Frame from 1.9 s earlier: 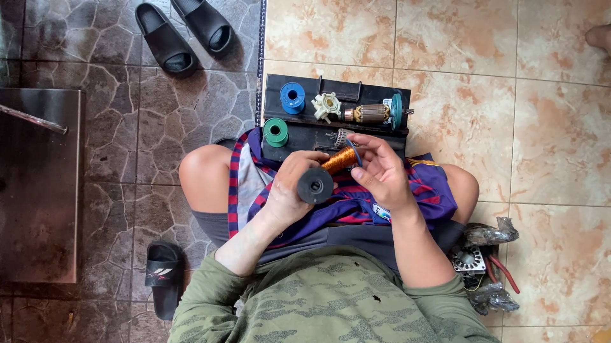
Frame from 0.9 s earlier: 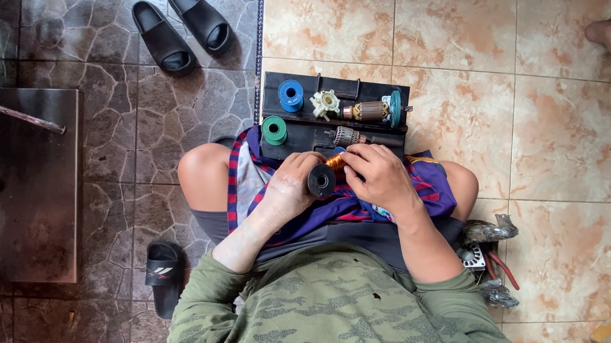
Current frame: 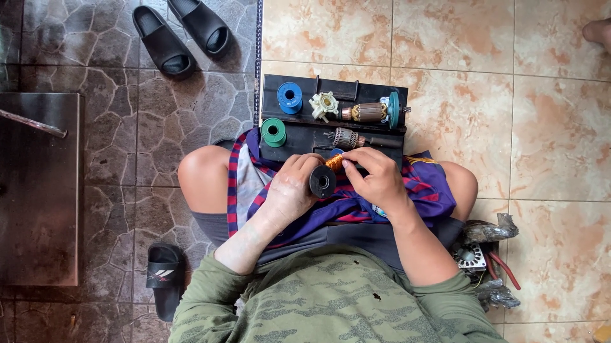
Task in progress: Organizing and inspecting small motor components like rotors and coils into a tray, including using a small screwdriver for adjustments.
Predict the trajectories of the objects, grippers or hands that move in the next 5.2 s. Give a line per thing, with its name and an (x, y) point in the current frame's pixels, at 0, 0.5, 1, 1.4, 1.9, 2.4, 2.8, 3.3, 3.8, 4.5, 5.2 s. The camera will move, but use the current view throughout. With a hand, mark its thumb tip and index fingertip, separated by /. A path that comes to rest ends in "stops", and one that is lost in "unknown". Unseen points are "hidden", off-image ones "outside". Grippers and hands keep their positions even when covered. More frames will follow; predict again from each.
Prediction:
black empty spool: (322, 181) (321, 175) (303, 150) (305, 149) (310, 145) (327, 152) (327, 152) (325, 141) (329, 148) (336, 156) (340, 156)
blue spool of copper wire: (335, 162) (340, 162) (327, 148) (328, 155) (329, 153) hidden hidden hidden hidden (377, 163) (373, 161)
left hand: (318, 190)/(319, 173) (326, 189)/(322, 165) (316, 162)/(306, 153) (320, 157)/(308, 152) (321, 163)/(305, 148) (341, 165)/(326, 143) (338, 156)/(331, 142) (328, 143)/(326, 135) (329, 149)/(330, 144) (335, 159)/(335, 152) (341, 160)/(340, 151)
right hand: (345, 161)/(341, 156) (354, 158)/(354, 153) (371, 159)/(375, 157) (358, 159)/(362, 158) (356, 148)/(359, 144) (338, 153)/(342, 152) (337, 151)/(339, 147) (323, 159)/(327, 152) (337, 148)/(336, 145) (368, 169)/(376, 148) (351, 175)/(364, 147)

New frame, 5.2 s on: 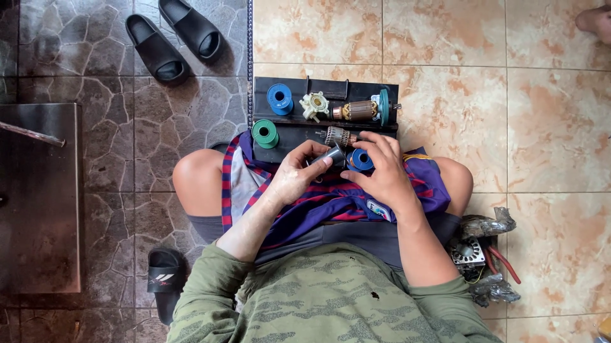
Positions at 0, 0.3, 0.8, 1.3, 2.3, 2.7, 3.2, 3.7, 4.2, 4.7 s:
black empty spool: (329, 156) (333, 147) (341, 155) (343, 165) (340, 169) (338, 169) (336, 171) (331, 173) stops
blue spool of copper wire: (360, 160) (348, 162) (348, 162) (351, 154) (356, 139) (355, 138) (355, 143) (355, 137) (349, 143) (351, 139)
left hand: (330, 160)/(330, 151) (328, 151)/(329, 144) (336, 156)/(335, 150) (347, 167)/(342, 163) (341, 158)/(340, 156) (338, 156)/(338, 155) (336, 154)/(337, 153) (331, 152)/(332, 154) stops
right hand: (342, 174)/(354, 146) (335, 173)/(348, 143) (346, 153)/(343, 149) (345, 156)/(340, 147) (345, 153)/(343, 148) (341, 152)/(340, 144) (343, 157)/(338, 152) (338, 158)/(338, 157) (339, 159)/(338, 158) (331, 162)/(333, 156)

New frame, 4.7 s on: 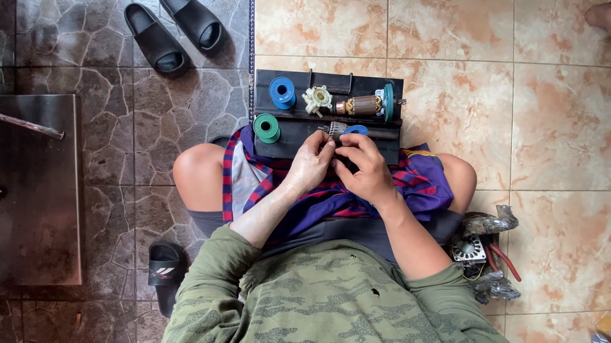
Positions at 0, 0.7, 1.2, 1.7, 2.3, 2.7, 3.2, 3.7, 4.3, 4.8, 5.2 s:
left hand: (332, 144)/(334, 147) (333, 145)/(334, 146) (333, 149)/(334, 149) (336, 149)/(337, 151) (337, 154)/(336, 155) (333, 153)/(332, 153) (330, 151)/(330, 152) (329, 149)/(330, 152) (333, 148)/(333, 150) (336, 153)/(335, 146) (340, 160)/(329, 147)
right hand: (335, 158)/(337, 151) (342, 151)/(341, 152) (346, 151)/(347, 156) (343, 153)/(343, 153) (343, 152)/(344, 155) (342, 154)/(340, 157) (340, 157)/(336, 159) (339, 168)/(337, 169) (336, 171)/(342, 156) (334, 171)/(339, 158) (333, 173)/(350, 147)

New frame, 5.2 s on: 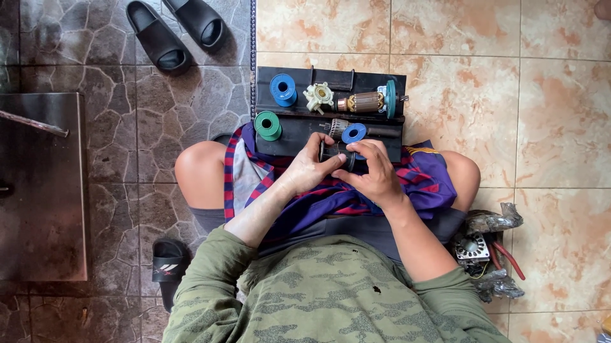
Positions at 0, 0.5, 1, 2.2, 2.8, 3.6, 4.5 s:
black empty spool: (335, 158) (336, 161) (311, 180) (314, 173) (319, 169) (317, 162) (323, 165)
blue spool of copper wire: (354, 135) (354, 140) (333, 153) (324, 150) stops
large rotor with teal end plate: (370, 102) (370, 102) (370, 102) (370, 102) (355, 103) (378, 90) (377, 88)
left hand: (341, 158)/(330, 144) (338, 168)/(332, 150) (314, 184)/(310, 162) (318, 177)/(311, 158) (322, 176)/(314, 157) (320, 170)/(313, 150) (326, 170)/(319, 151)
right hand: (333, 170)/(350, 144) (348, 160)/(355, 119) (325, 161)/(332, 135) (339, 167)/(326, 132) (360, 107)/(349, 95) (378, 105)/(390, 90) (374, 104)/(383, 79)

